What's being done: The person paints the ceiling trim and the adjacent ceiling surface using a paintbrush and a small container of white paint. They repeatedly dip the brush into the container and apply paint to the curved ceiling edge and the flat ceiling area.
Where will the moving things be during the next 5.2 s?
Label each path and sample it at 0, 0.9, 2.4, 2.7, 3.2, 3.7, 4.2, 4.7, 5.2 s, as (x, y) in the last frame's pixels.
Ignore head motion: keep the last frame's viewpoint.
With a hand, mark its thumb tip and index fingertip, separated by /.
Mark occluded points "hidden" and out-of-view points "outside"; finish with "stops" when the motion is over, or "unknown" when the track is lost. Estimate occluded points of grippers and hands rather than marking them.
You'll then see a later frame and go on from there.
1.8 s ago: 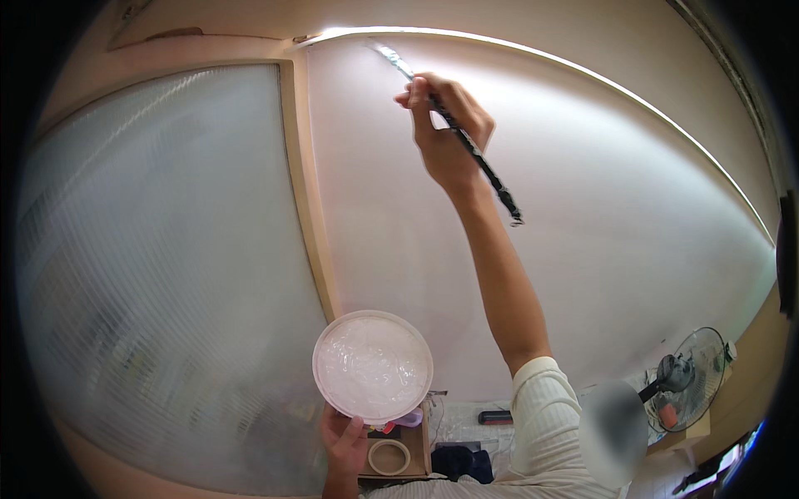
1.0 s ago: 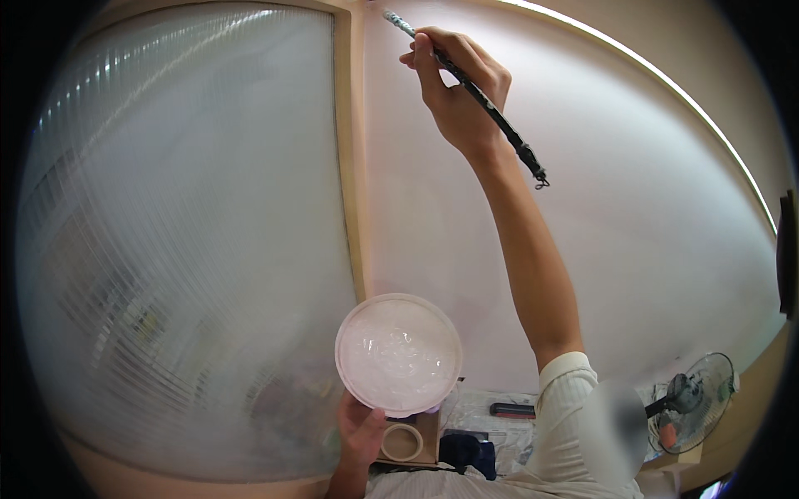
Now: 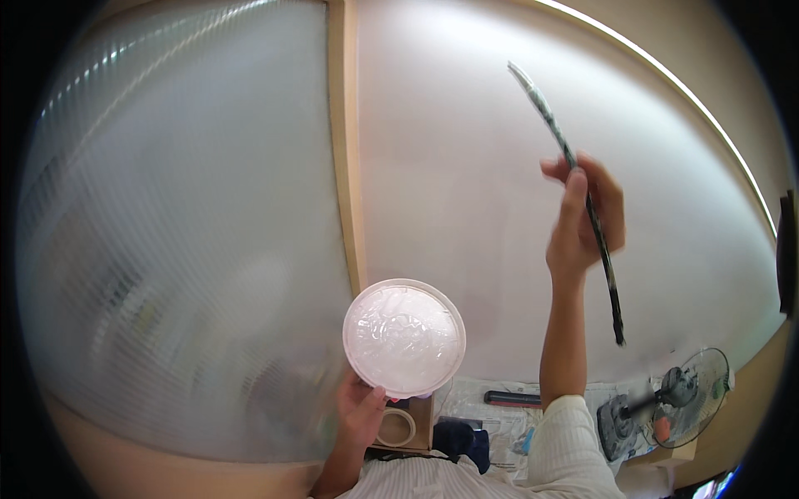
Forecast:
long black-handled paintbrush: (584, 190) (493, 332) (469, 85) (474, 69) (487, 58) (484, 70) (487, 53) (462, 46) (491, 52)
round container of white paint: (403, 338) (400, 349) (412, 331) (410, 327) (411, 327) (412, 327) (412, 325) (401, 311) (418, 304)
left hand: (379, 390)/(370, 355) (382, 401)/(372, 366) (383, 377)/(377, 347) (383, 372)/(376, 342) (383, 372)/(379, 342) (384, 372)/(381, 343) (383, 371)/(379, 340) (377, 354)/(375, 328) (396, 348)/(392, 321)
right hand: (572, 166)/(574, 154) (484, 329)/(479, 332) (434, 63)/(422, 49) (434, 46)/(424, 34) (445, 38)/(434, 28) (445, 49)/(433, 41) (441, 31)/(428, 21) (425, 32)/(413, 23) (457, 38)/(445, 28)

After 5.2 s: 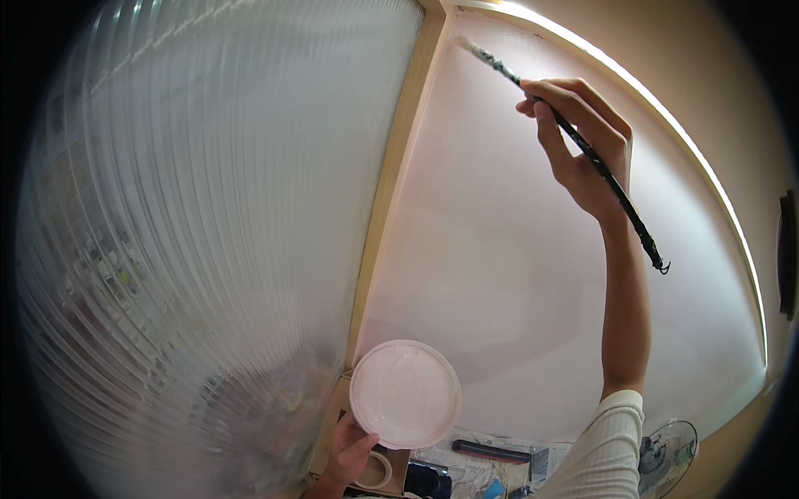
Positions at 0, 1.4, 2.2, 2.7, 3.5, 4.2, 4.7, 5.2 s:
long black-handled paintbrush: (577, 138) (584, 176) (579, 160) (577, 168) (553, 179) (561, 184) (527, 227) (514, 251)
right hand: (536, 104)/(526, 86) (549, 135)/(538, 120) (545, 127)/(535, 113) (541, 128)/(533, 113) (534, 145)/(515, 124) (540, 152)/(522, 131) (516, 210)/(500, 183) (507, 232)/(490, 209)

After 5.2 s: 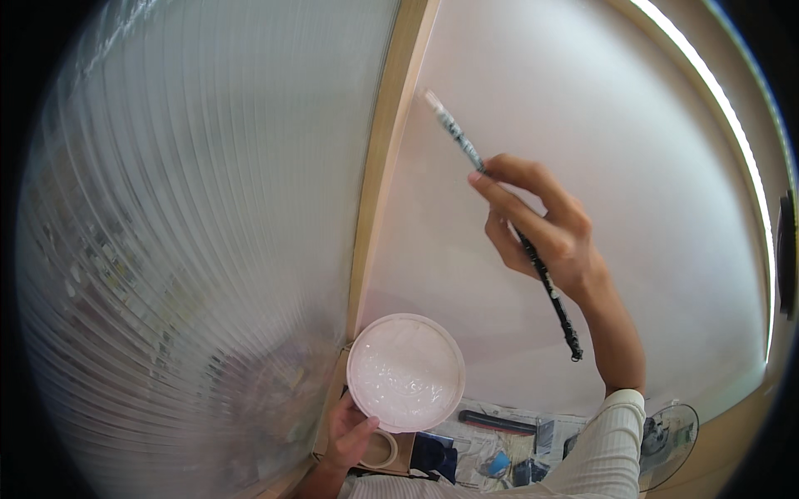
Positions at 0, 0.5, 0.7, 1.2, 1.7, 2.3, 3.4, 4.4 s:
long black-handled paintbrush: (514, 222) (520, 190) (557, 164) (550, 150) (574, 112) (573, 84) (534, 144) (497, 220)
right hand: (504, 197)/(482, 170) (506, 168)/(484, 141) (536, 134)/(517, 103) (526, 107)/(501, 80) (539, 67)/(520, 34) (536, 47)/(518, 13) (503, 105)/(485, 75) (482, 197)/(464, 165)

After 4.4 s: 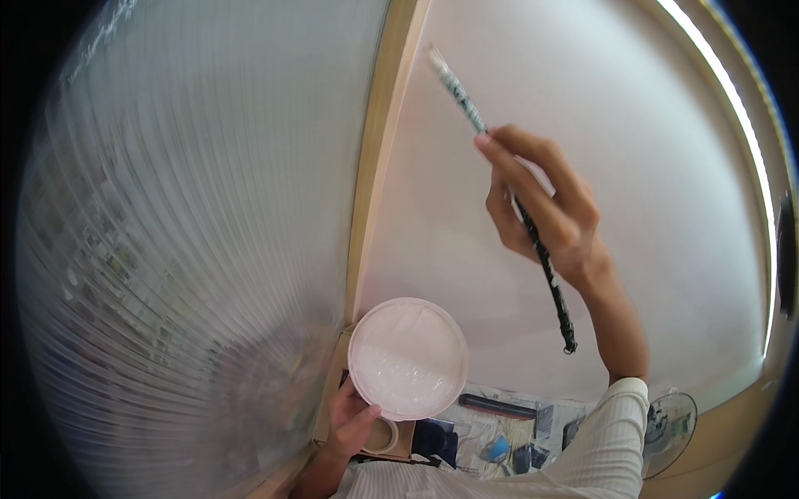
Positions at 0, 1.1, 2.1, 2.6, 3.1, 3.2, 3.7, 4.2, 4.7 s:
long black-handled paintbrush: (517, 200) (508, 373) (541, 305) (543, 190) (535, 182) (513, 202) (534, 164) (512, 197) (504, 208)
right hand: (501, 176)/(487, 142) (499, 373)/(487, 362) (555, 314)/(547, 297) (532, 172)/(520, 147) (517, 158)/(502, 131) (505, 183)/(487, 161) (519, 145)/(505, 116) (501, 179)/(484, 152) (494, 195)/(479, 164)

